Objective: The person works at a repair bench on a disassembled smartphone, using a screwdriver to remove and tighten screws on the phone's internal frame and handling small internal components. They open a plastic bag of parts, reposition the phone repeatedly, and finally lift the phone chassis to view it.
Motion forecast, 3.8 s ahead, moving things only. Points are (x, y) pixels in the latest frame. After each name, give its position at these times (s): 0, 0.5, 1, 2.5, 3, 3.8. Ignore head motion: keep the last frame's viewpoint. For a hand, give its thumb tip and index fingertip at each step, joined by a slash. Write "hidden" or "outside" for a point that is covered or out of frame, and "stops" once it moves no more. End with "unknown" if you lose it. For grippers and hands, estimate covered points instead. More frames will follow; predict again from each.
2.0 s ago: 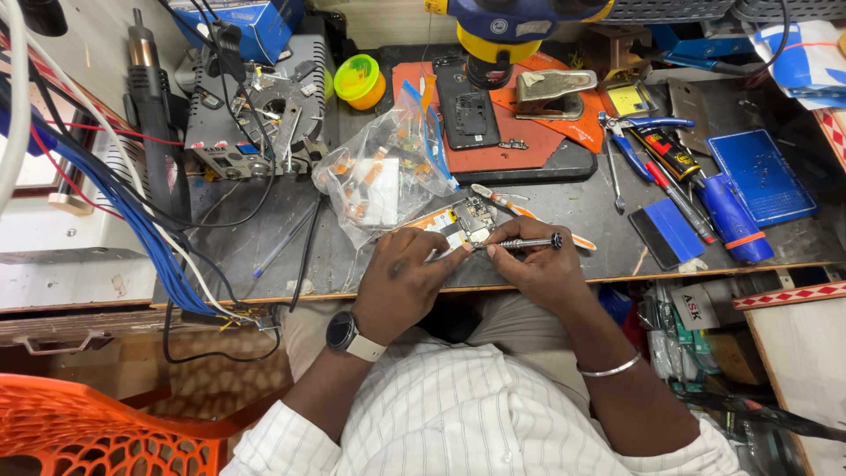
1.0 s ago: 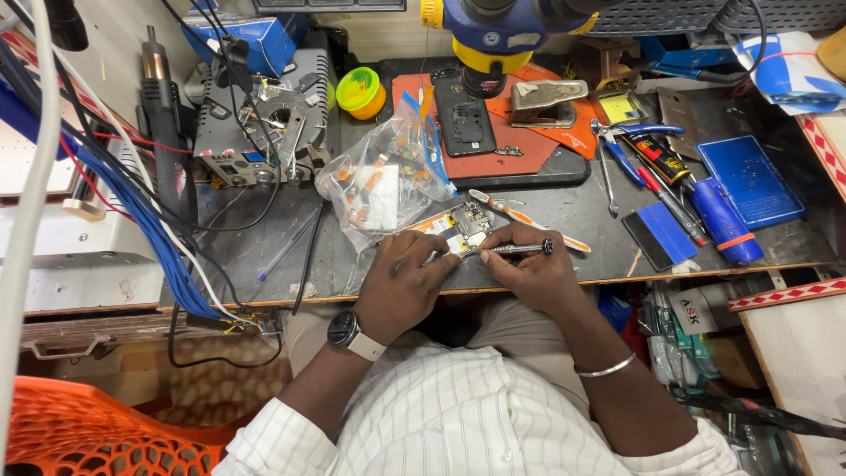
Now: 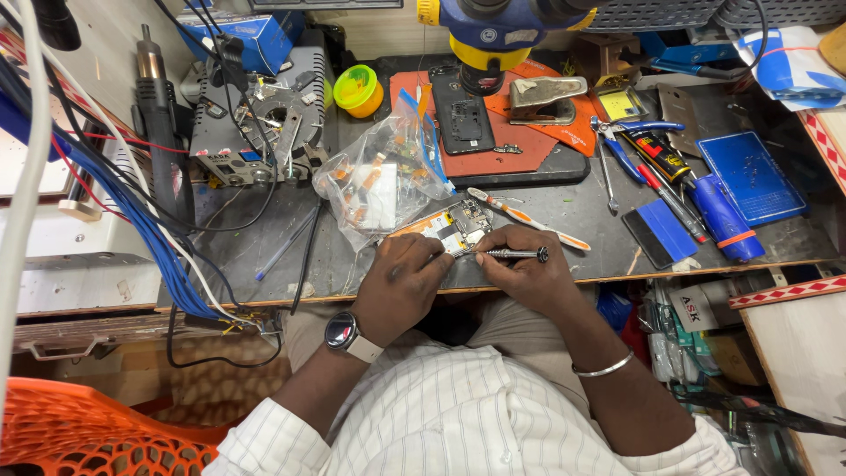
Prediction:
metal precision screwdriver: (509, 254) (503, 259) (505, 257) (504, 256) (502, 258) (510, 296)
right hand: (480, 259)/(486, 250) (472, 267)/(478, 252) (472, 267)/(480, 256) (472, 265)/(479, 252) (471, 266)/(476, 252) (474, 282)/(482, 269)

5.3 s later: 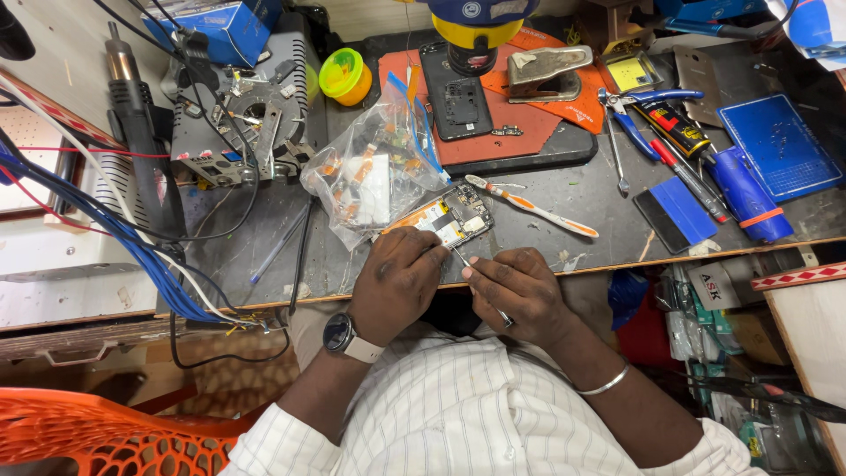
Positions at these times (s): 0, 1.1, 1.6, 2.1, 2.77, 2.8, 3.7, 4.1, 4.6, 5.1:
metal precision screwdriver: (486, 290) (502, 288) (499, 259) (489, 265) (495, 258) stops
right hand: (476, 288)/(467, 273) (488, 277)/(483, 260) (466, 257)/(472, 248) (458, 262)/(466, 256) (462, 256)/(471, 257) (462, 256)/(470, 257) (467, 255)/(471, 246) stops

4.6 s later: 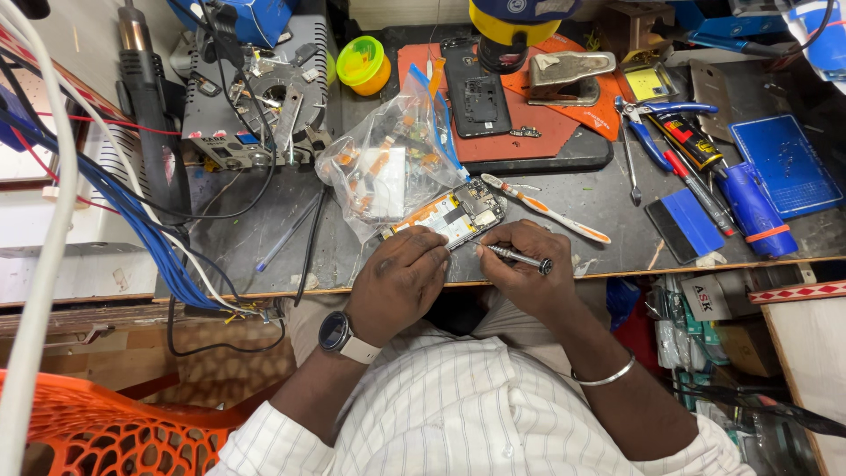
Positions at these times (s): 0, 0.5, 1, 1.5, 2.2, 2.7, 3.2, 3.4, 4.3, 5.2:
metal precision screwdriver: (513, 255) (512, 258) (516, 256) (522, 252) (497, 264) (506, 262) (511, 259) (511, 258) (508, 259) (480, 273)
left hand: (444, 266)/(445, 253) (443, 266)/(446, 253) (443, 266)/(446, 252) (444, 264)/(445, 254) (442, 264)/(443, 253) (444, 264)/(445, 254) (447, 269)/(444, 252) (449, 271)/(445, 253) (427, 277)/(428, 264) (426, 275)/(425, 263)
right hand: (482, 253)/(486, 245) (482, 254)/(486, 248) (484, 249)/(491, 248) (491, 244)/(498, 238) (466, 264)/(473, 253) (473, 257)/(479, 265) (478, 254)/(485, 249) (478, 256)/(485, 253) (475, 256)/(482, 252) (448, 272)/(451, 264)

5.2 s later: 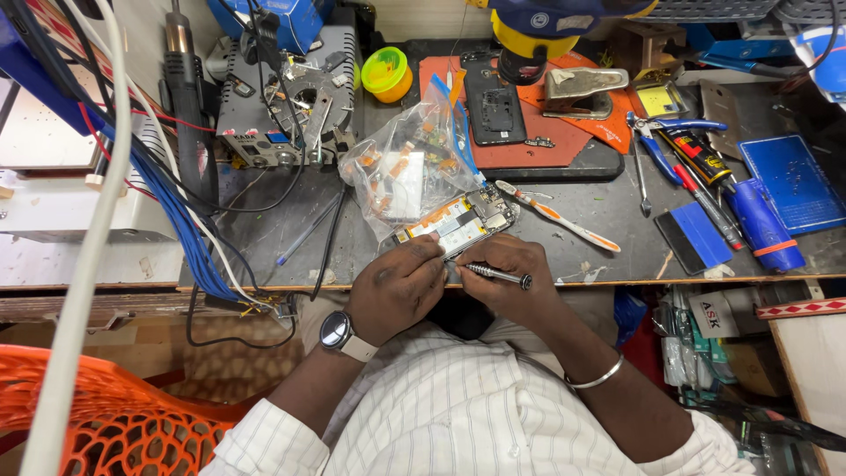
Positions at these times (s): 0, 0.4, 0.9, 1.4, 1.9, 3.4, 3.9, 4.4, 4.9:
metal precision screwdriver: (493, 274) (499, 266) (502, 262) (508, 265) (504, 269) (513, 256) (494, 258) (493, 249) (518, 275)
left hand: (441, 274)/(441, 262) (444, 274)/(441, 262) (444, 273)/(441, 263) (443, 275)/(440, 264) (443, 274)/(441, 264) (460, 250)/(441, 259) (458, 251)/(437, 260) (449, 255)/(432, 260) (447, 252)/(428, 257)
right hand: (462, 272)/(465, 264) (467, 267)/(469, 257) (468, 265)/(476, 269) (474, 263)/(475, 253) (474, 263)/(475, 254) (492, 240)/(496, 231) (466, 249)/(491, 230) (462, 249)/(492, 226) (490, 256)/(486, 239)

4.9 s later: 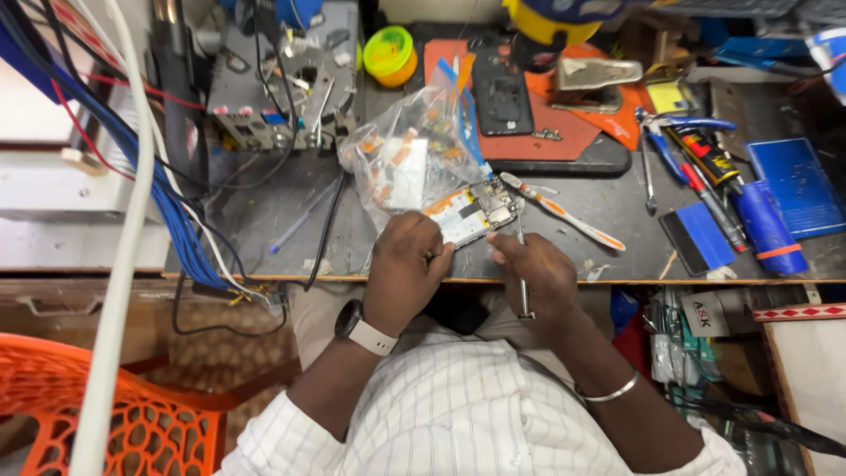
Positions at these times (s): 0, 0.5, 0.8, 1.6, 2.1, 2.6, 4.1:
metal precision screwdriver: (522, 271) (492, 280) (492, 281) (484, 279) (488, 282) (482, 281) (475, 295)
left hand: (450, 245)/(430, 250) (446, 236)/(429, 238) (445, 239)/(431, 240) (444, 239)/(432, 237) (435, 246)/(421, 244) (429, 247)/(419, 243) (428, 249)/(416, 245)
right hand: (493, 250)/(490, 234) (469, 277)/(464, 250) (469, 279)/(461, 247) (463, 273)/(458, 247) (468, 277)/(456, 252) (460, 277)/(455, 257) (467, 296)/(446, 259)

